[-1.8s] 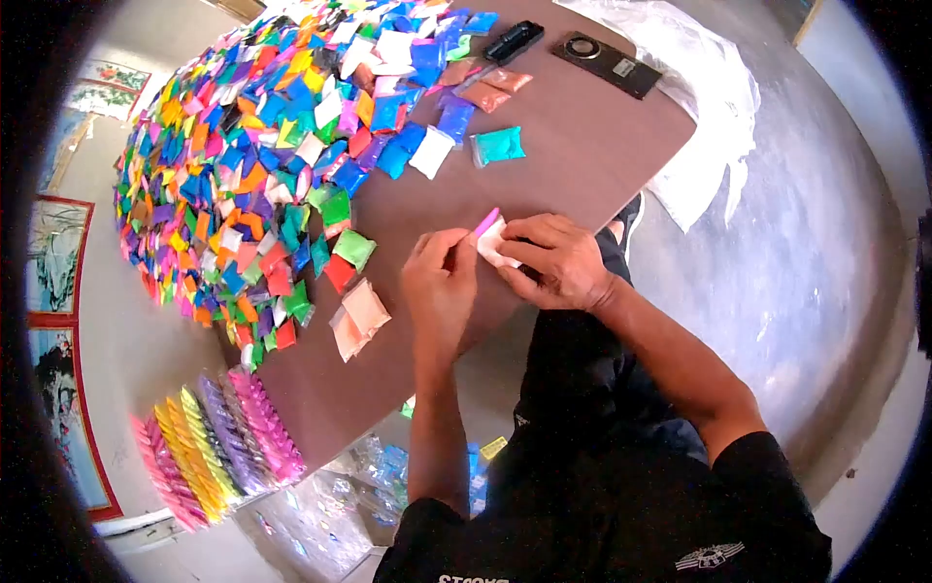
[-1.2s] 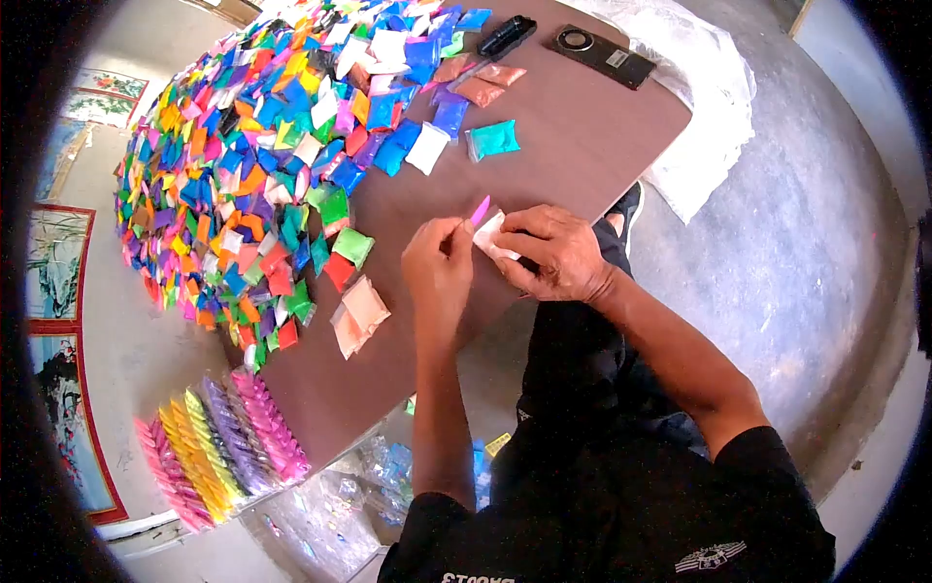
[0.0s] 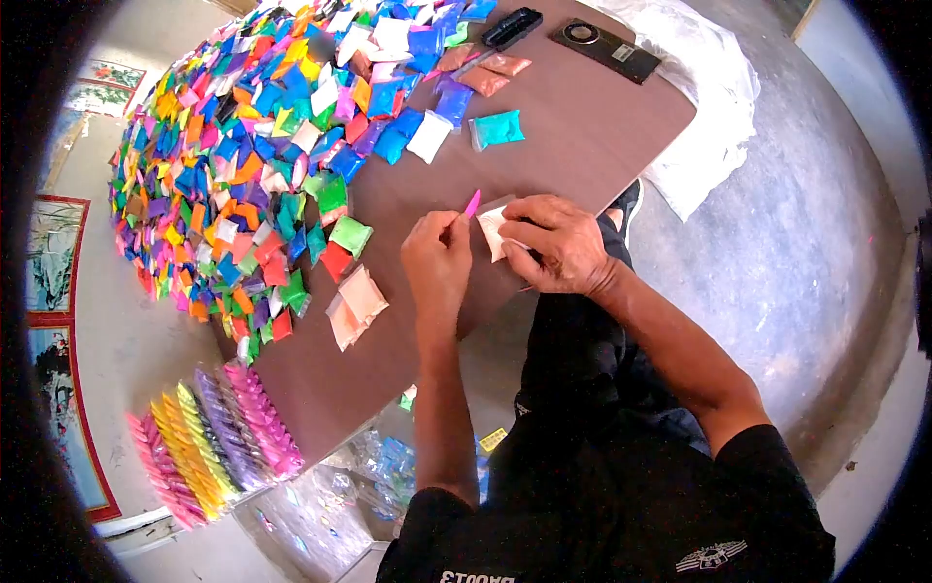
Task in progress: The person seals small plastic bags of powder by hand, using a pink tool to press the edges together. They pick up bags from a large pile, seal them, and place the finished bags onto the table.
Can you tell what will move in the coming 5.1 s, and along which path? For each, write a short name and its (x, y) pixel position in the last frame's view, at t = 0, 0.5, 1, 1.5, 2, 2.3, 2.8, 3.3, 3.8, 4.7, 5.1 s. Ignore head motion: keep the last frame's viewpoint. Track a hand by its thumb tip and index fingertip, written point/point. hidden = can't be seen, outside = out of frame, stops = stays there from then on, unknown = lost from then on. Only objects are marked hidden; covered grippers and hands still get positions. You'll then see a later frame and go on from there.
pink plastic tool: (470, 208) (487, 210) (502, 210) (494, 240) (465, 229) (466, 239) (466, 242) (456, 241) (469, 228) (462, 238) (444, 240)
left hand: (461, 220)/(457, 222) (474, 212)/(468, 212) (487, 211)/(480, 216) (484, 253)/(480, 257) (456, 243)/(452, 247) (462, 252)/(457, 255) (462, 257)/(456, 253) (453, 249)/(449, 257) (464, 240)/(459, 247) (462, 253)/(458, 258) (448, 252)/(442, 260)

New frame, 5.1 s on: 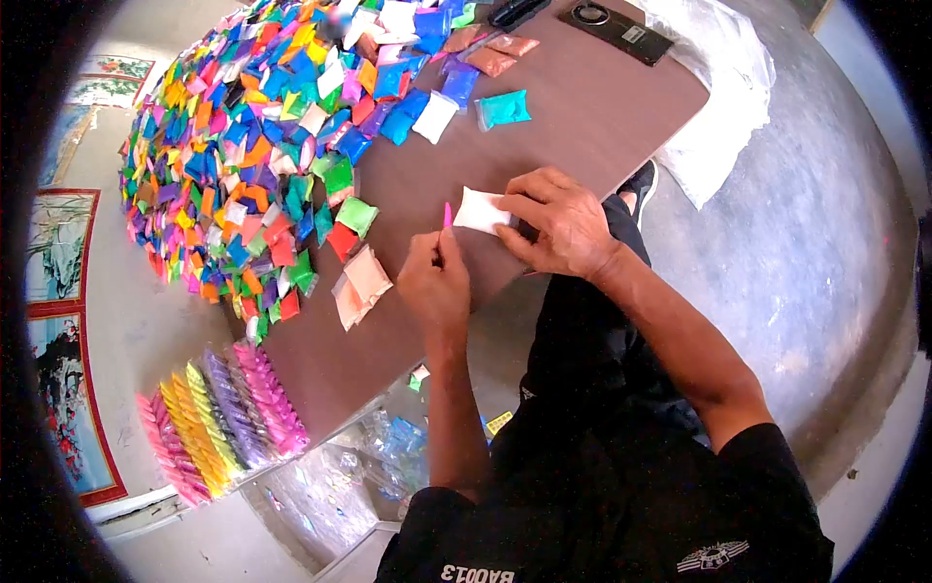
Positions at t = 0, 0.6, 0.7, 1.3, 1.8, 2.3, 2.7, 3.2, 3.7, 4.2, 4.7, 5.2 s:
pink plastic tool: (447, 220) (453, 226) (488, 227) (440, 227) (443, 228) (471, 226) (502, 212) (516, 214) (511, 225) (455, 232) (461, 238) (469, 238)
small bag of pale peach powder: (485, 211) (486, 211) (484, 211) (484, 215) (499, 231) (499, 227) (500, 224) (497, 216) (492, 215) (487, 227) (476, 233) (486, 231)
left hand: (450, 233)/(445, 240) (455, 243)/(448, 247) (479, 241)/(472, 245) (437, 240)/(434, 249) (439, 243)/(437, 250) (469, 233)/(465, 243) (492, 219)/(484, 231) (507, 227)/(498, 239) (497, 239)/(491, 248) (451, 244)/(452, 256) (455, 249)/(452, 261) (462, 251)/(460, 259)
right hand: (508, 226)/(503, 202) (507, 228)/(504, 204) (506, 228)/(504, 203) (503, 236)/(501, 206) (512, 220)/(515, 214) (513, 209)/(517, 206) (519, 208)/(522, 199) (525, 203)/(527, 192) (519, 208)/(519, 203) (510, 252)/(515, 234) (487, 245)/(473, 222) (487, 247)/(487, 220)

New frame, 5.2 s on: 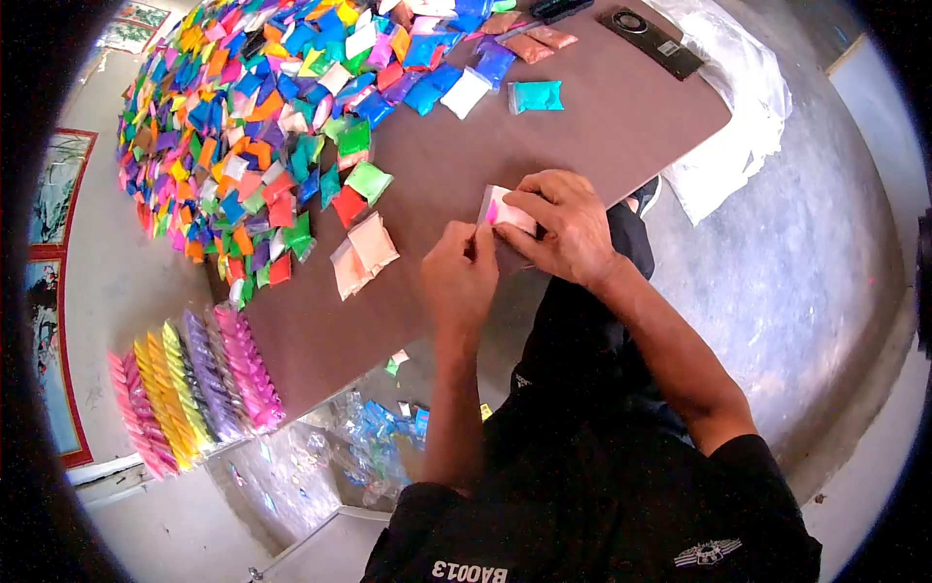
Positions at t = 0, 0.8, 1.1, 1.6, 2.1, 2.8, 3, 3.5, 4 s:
pink plastic tool: (491, 216) (313, 312) (306, 309) (283, 279) (297, 225) stops
small bag of pale peach powder: (508, 211) (460, 213) (410, 215) (403, 217) (407, 224) stops
small bag of pale peach powder: hidden (291, 126) (291, 126) (291, 126) (291, 126) (282, 123) (285, 123) (359, 115) (471, 181)
left hand: (483, 228)/(478, 236) (320, 319)/(322, 324) (315, 315)/(316, 321) (300, 286)/(301, 292) (315, 234)/(311, 238) stops
right hand: (510, 226)/(514, 199) (460, 229)/(461, 205) (405, 235)/(406, 212) (396, 240)/(401, 217) (348, 158)/(344, 148) (283, 127)/(283, 116) (289, 129)/(288, 118) (346, 122)/(342, 108) (460, 174)/(453, 173)

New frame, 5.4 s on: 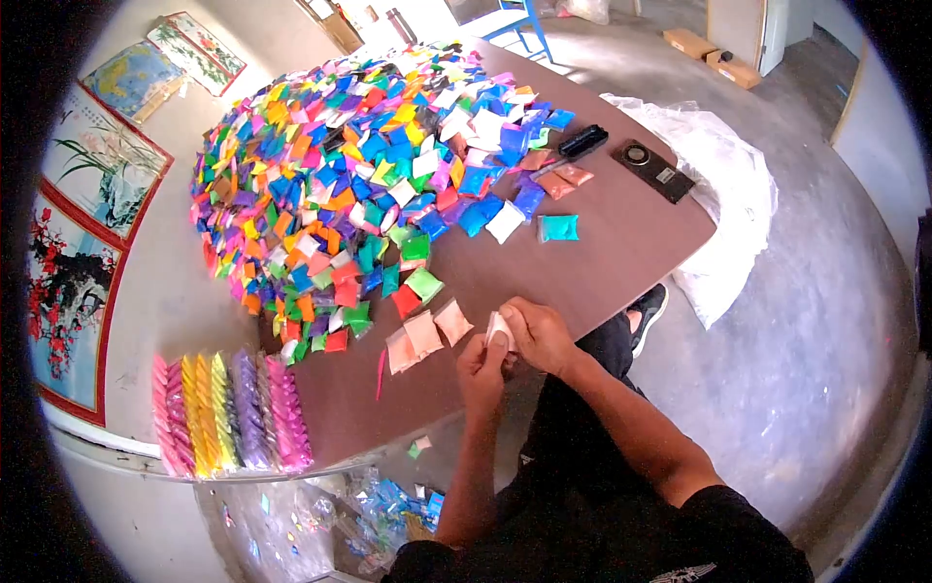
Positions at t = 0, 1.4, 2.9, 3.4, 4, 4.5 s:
small bag of pale peach powder: (499, 332) (512, 332) (517, 329) (520, 334) (518, 335) (515, 322)
right hand: (506, 312)/(506, 316) (522, 331)/(519, 320) (523, 326)/(519, 322) (523, 327)/(519, 322) (522, 330)/(519, 324) (523, 317)/(523, 317)

